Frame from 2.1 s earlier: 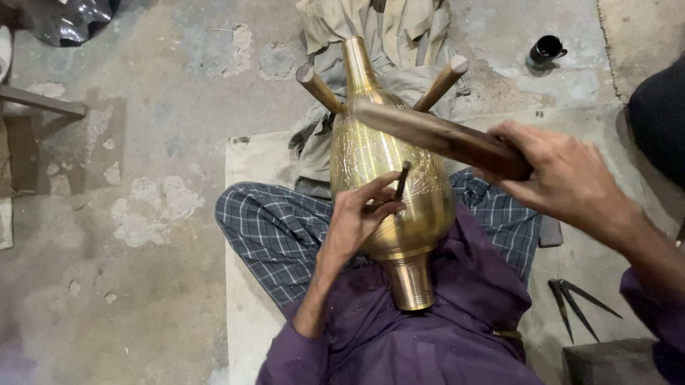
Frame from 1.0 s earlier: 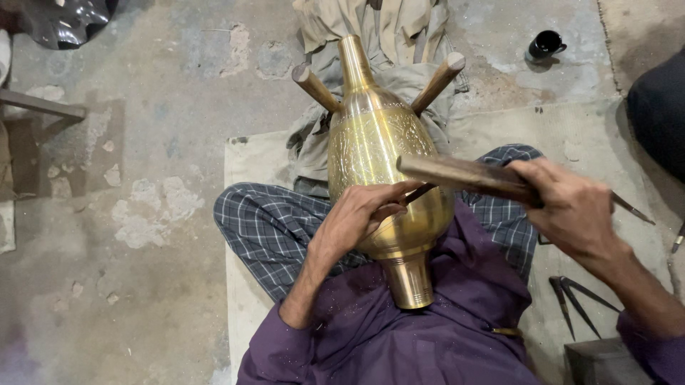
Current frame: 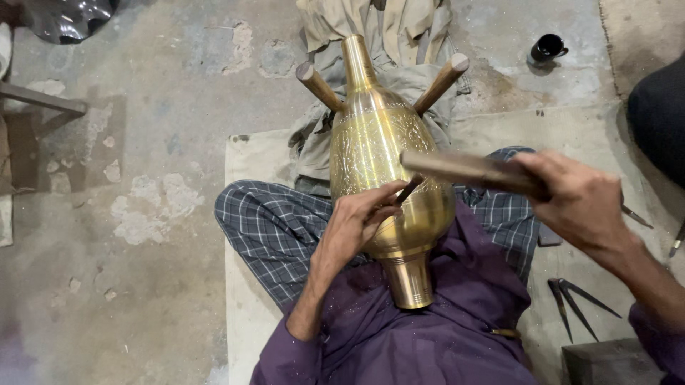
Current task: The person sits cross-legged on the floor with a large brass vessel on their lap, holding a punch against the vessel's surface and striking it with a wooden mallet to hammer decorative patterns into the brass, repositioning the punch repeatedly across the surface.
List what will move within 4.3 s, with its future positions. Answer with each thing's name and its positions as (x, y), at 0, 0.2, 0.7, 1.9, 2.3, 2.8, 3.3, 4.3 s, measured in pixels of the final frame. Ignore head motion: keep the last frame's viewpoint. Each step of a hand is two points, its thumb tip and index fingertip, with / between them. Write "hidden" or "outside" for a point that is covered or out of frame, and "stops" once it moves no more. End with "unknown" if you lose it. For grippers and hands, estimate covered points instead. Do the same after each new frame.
flat wooden mallet stick: (492, 176) (492, 172) (481, 160) (448, 134) (491, 134) (456, 140) (459, 141) (475, 169)
small dark metal punch: (408, 191) (405, 190) (398, 187) (367, 208) (370, 206) (367, 204) (369, 201) (405, 194)
left hand: (397, 214)/(404, 181) (398, 210)/(403, 177) (392, 206)/(392, 176) (382, 213)/(356, 195) (386, 214)/(360, 193) (385, 213)/(359, 193) (385, 211)/(360, 188) (394, 214)/(401, 181)
right hand: (527, 187)/(518, 163) (534, 190)/(512, 155) (523, 175)/(496, 145) (451, 138)/(399, 116) (488, 148)/(447, 136) (471, 137)/(430, 123) (468, 139)/(430, 121) (502, 176)/(495, 153)

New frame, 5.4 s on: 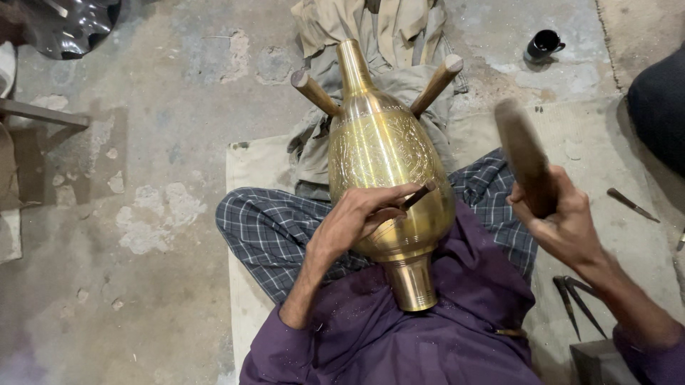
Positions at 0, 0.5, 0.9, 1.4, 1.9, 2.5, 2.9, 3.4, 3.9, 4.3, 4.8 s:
flat wooden mallet stick: (529, 163) (538, 159) (515, 184) (504, 186) (496, 162) (513, 152) (501, 181) (515, 183) (536, 177) (501, 175) (505, 175)
small dark metal punch: (415, 197) (418, 199) (407, 194) (381, 198) (390, 201) (407, 196) (419, 205) (418, 211) (413, 211) (408, 206) (392, 196)
left hand: (400, 216)/(417, 184) (404, 216)/(424, 183) (397, 212)/(409, 179) (392, 215)/(377, 184) (395, 215)/(387, 185) (399, 216)/(405, 182) (405, 223)/(421, 193) (402, 224)/(422, 198) (401, 225)/(414, 201) (398, 225)/(404, 195) (389, 213)/(389, 183)
right hand: (512, 202)/(521, 182) (516, 201)/(527, 173) (543, 202)/(529, 166) (525, 199)/(494, 161) (528, 166)/(486, 141) (515, 184)/(517, 149) (531, 197)/(530, 175) (528, 198)/(532, 173) (519, 200)/(523, 177) (540, 190)/(526, 161) (548, 185)/(524, 154)

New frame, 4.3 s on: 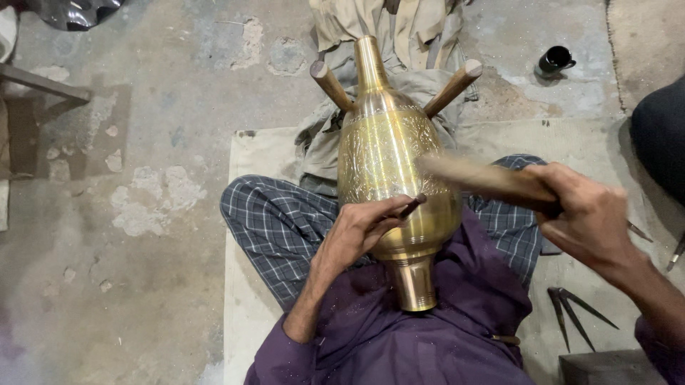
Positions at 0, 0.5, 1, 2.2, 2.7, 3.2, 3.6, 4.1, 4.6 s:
flat wooden mallet stick: (503, 185) (508, 185) (501, 175) (507, 154) (507, 150) (471, 147) (522, 200) (508, 200) (503, 205)
small dark metal punch: (411, 207) (395, 197) (408, 196) (388, 198) (381, 204) (397, 190) (420, 204) (421, 211) (418, 212)
left hand: (399, 226)/(408, 197) (391, 213)/(393, 184) (397, 218)/(406, 188) (390, 210)/(385, 184) (390, 216)/(373, 190) (397, 205)/(396, 180) (402, 221)/(421, 191) (405, 224)/(424, 201) (403, 224)/(421, 201)
right hand: (541, 202)/(529, 173) (549, 198)/(529, 165) (535, 204)/(517, 162) (517, 162)/(477, 136) (510, 157)/(465, 143) (511, 172)/(486, 122) (538, 215)/(524, 180) (531, 229)/(525, 194) (535, 221)/(527, 191)

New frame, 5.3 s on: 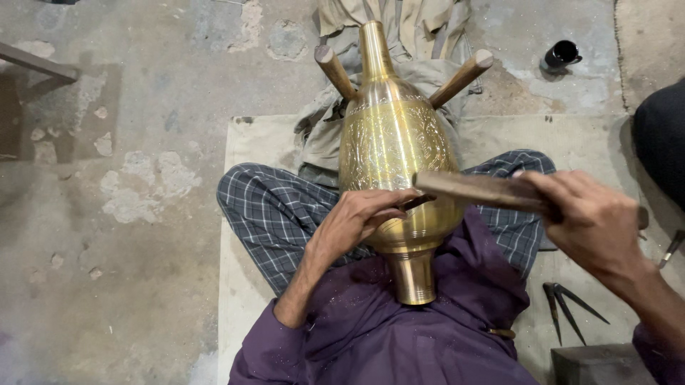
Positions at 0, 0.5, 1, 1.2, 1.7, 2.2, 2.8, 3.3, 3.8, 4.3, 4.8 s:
flat wooden mallet stick: (519, 197) (516, 190) (508, 165) (530, 163) (493, 134) (459, 138) (423, 142) (445, 140) (418, 130) (438, 143) (446, 137)
small dark metal punch: (415, 202) (403, 199) (410, 196) (411, 197) (388, 193) (372, 200) (367, 203) (369, 206) (367, 205) (374, 200) (384, 194)
left hand: (401, 217)/(418, 192) (394, 214)/(403, 185) (398, 216)/(405, 186) (397, 216)/(405, 187) (389, 211)/(383, 181) (383, 210)/(366, 186) (382, 213)/(361, 191) (384, 214)/(359, 195) (384, 212)/(361, 193) (387, 210)/(368, 189) (390, 209)/(380, 181)
right hand: (537, 209)/(529, 180) (538, 200)/(525, 166) (528, 200)/(523, 146) (530, 184)/(536, 133) (515, 168)/(511, 110) (476, 136)/(425, 111) (446, 144)/(406, 123) (472, 138)/(423, 120) (457, 138)/(417, 104) (469, 148)/(426, 112) (501, 164)/(474, 119)

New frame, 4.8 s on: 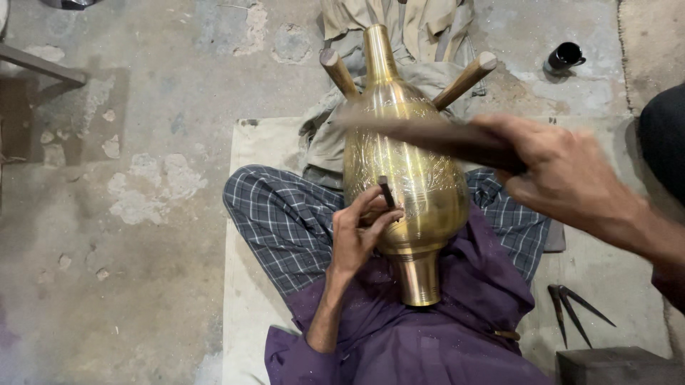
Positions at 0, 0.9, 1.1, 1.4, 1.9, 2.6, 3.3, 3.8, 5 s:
flat wooden mallet stick: (449, 139) (504, 199) (583, 224) (518, 186) (511, 191) (517, 200) (501, 192) (487, 200) (501, 196)
small dark metal punch: (387, 196) (416, 212) (424, 219) (407, 188) (421, 206) (419, 208) (312, 158) (324, 165) (367, 186)
left hand: (394, 211)/(383, 183) (404, 224)/(425, 204) (398, 229)/(427, 212) (398, 207)/(408, 176) (404, 222)/(427, 195) (401, 220)/(422, 197) (310, 133)/(331, 153) (334, 139)/(344, 137) (383, 199)/(364, 165)
right hand: (505, 166)/(478, 122) (531, 214)/(533, 184) (537, 215)/(549, 196) (532, 216)/(540, 175) (528, 212)/(534, 184) (541, 199)/(535, 183) (483, 227)/(476, 169) (459, 237)/(443, 188) (456, 223)/(462, 219)

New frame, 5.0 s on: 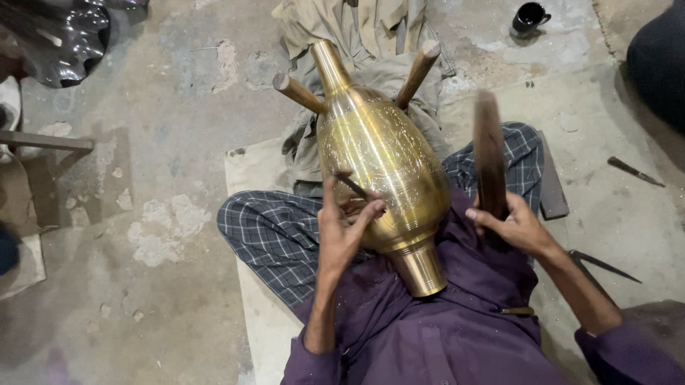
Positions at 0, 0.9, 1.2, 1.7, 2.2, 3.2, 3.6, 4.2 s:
flat wooden mallet stick: (490, 171) (465, 161) (465, 149) (503, 132) (501, 155) (493, 192) (531, 189) (531, 180)
small dark metal punch: (356, 188) (392, 192) (395, 192) (401, 190) (408, 193) (429, 202) (431, 204) (424, 203)
left hand: (373, 198)/(350, 169) (392, 210)/(386, 177) (397, 209)/(392, 181) (398, 208)/(396, 176) (402, 210)/(404, 176) (401, 217)/(434, 190) (409, 218)/(428, 192) (408, 220)/(422, 191)
right hand: (451, 207)/(457, 201) (501, 195)/(492, 150) (516, 176)/(491, 129) (525, 183)/(516, 122) (533, 195)/(522, 144) (519, 202)/(516, 181) (523, 207)/(529, 169) (537, 201)/(543, 160)

